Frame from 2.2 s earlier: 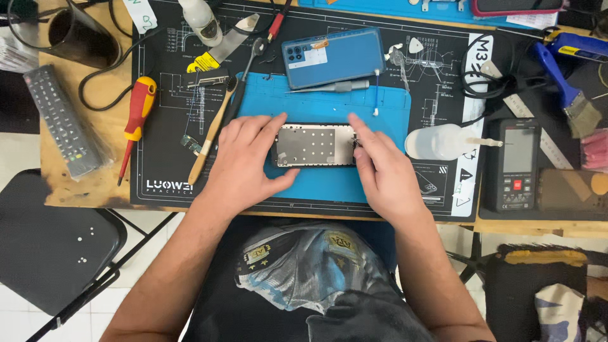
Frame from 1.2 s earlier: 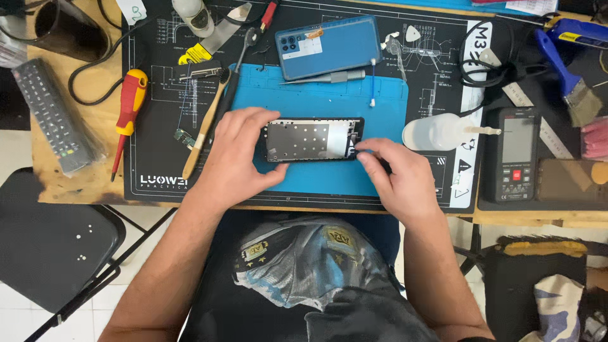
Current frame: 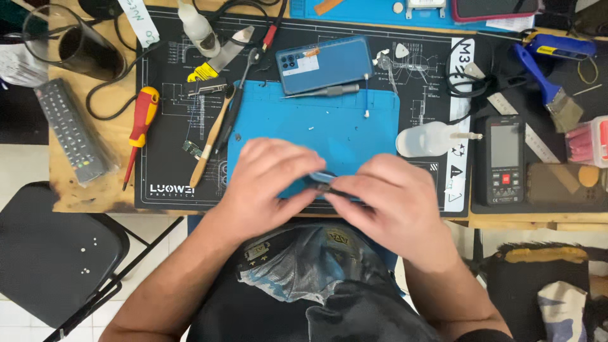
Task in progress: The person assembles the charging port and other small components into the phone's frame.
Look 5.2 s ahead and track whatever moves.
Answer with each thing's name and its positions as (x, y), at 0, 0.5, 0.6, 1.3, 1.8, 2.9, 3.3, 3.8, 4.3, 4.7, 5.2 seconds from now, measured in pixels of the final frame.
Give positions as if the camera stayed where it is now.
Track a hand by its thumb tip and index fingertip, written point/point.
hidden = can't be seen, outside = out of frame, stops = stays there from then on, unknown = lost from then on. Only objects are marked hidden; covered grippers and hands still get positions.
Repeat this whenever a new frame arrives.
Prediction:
opened black phone frame with battery: (323, 184) (318, 190) (319, 190) (320, 191) (320, 194) (315, 149) stops
black tweezers: hidden hidden hidden (369, 215) (368, 202) (353, 174) (365, 167) (353, 142) (347, 141) (348, 141) (354, 140)
left hand: (318, 190)/(324, 164) (305, 201)/(312, 198) (303, 200)/(311, 200) (317, 209)/(321, 201) (312, 220)/(306, 202) (294, 174)/(287, 155) (295, 174)/(293, 160) (297, 175)/(290, 131) stops
right hand: (334, 189)/(333, 184) (335, 206)/(335, 205) (335, 206)/(335, 206) (331, 213)/(339, 203) (341, 232)/(356, 191) (329, 187)/(330, 157) (350, 156)/(341, 152) (349, 143)/(340, 136) (346, 143)/(335, 136) (343, 142)/(332, 135) (341, 141)/(341, 127)

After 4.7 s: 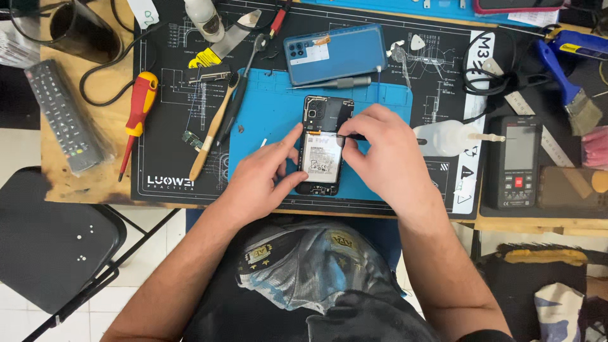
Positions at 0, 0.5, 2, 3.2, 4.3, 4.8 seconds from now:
black tweezers: (358, 138) (365, 138) (367, 139) stops
right hand: (352, 139)/(341, 131) (350, 138)/(351, 124) (352, 138)/(355, 134) (350, 142)/(357, 144) (355, 141)/(362, 138) (350, 138)/(356, 136)

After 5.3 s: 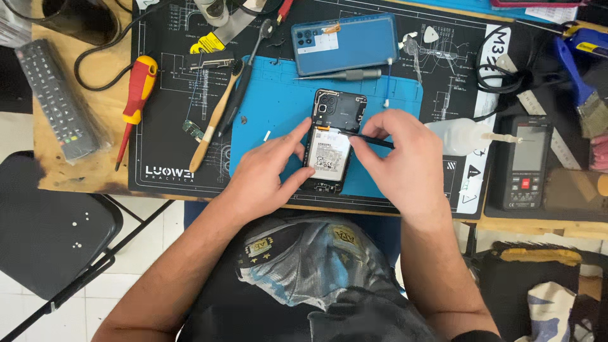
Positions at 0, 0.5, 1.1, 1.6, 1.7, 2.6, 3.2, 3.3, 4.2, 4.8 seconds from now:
right hand: (359, 137)/(366, 133) (354, 135)/(361, 133) (355, 138)/(367, 135) (352, 138)/(359, 134) (353, 136)/(357, 131) (351, 134)/(351, 133) (352, 130)/(354, 131) (355, 131)/(356, 131) (347, 129)/(350, 130) (356, 126)/(359, 128)

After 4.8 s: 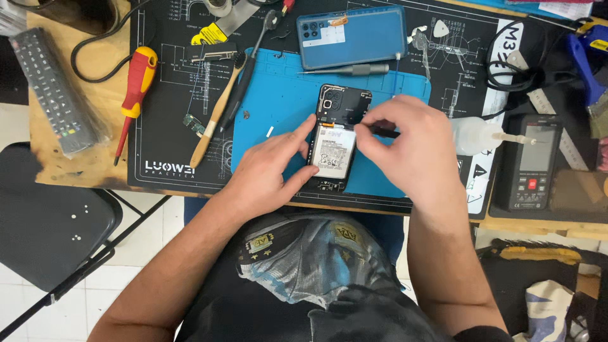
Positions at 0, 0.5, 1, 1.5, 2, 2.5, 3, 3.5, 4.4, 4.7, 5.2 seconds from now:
black tweezers: (382, 131) (378, 134) (367, 131) (377, 132) (364, 139) (358, 140) (359, 137) (366, 135) (375, 130) stops
left hand: (313, 167)/(314, 116) (313, 166)/(313, 116) (313, 166)/(315, 117) (312, 163)/(309, 117) (314, 159)/(316, 118) (327, 141)/(321, 130) (315, 137)/(316, 136) (318, 134)/(316, 140) (308, 158)/(313, 150) (307, 153)/(304, 153) (280, 129)/(283, 126)
right hand: (362, 123)/(365, 125) (359, 125)/(360, 125) (351, 126)/(351, 127) (358, 126)/(361, 123) (346, 130)/(345, 129) (340, 134)/(342, 133) (341, 131)/(343, 132) (347, 129)/(348, 129) (354, 123)/(359, 120) stops

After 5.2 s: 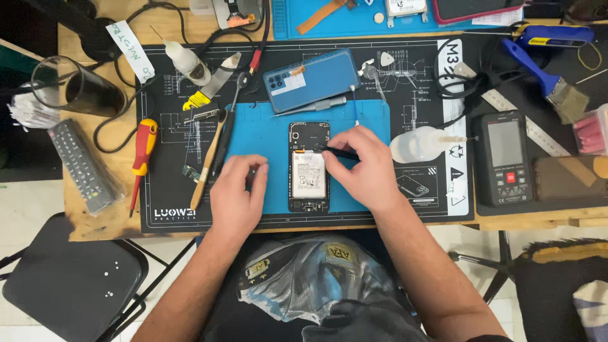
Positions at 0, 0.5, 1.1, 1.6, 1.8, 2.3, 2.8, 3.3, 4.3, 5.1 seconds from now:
left hand: (261, 166)/(264, 163) (269, 172)/(267, 166) (294, 182)/(286, 159) stops

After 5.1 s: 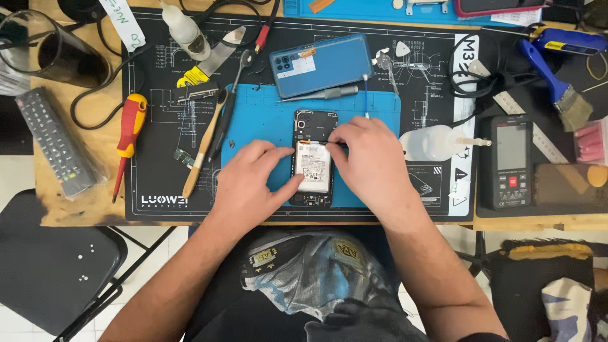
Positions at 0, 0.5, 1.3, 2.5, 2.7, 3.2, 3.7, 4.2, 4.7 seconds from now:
right hand: (335, 143)/(333, 140) (332, 144)/(330, 144) (332, 145)/(332, 141) (335, 144)/(334, 143) (335, 144)/(335, 141) (334, 143)/(333, 143) (335, 144)/(334, 146) (339, 143)/(341, 136) (341, 138)/(335, 125)

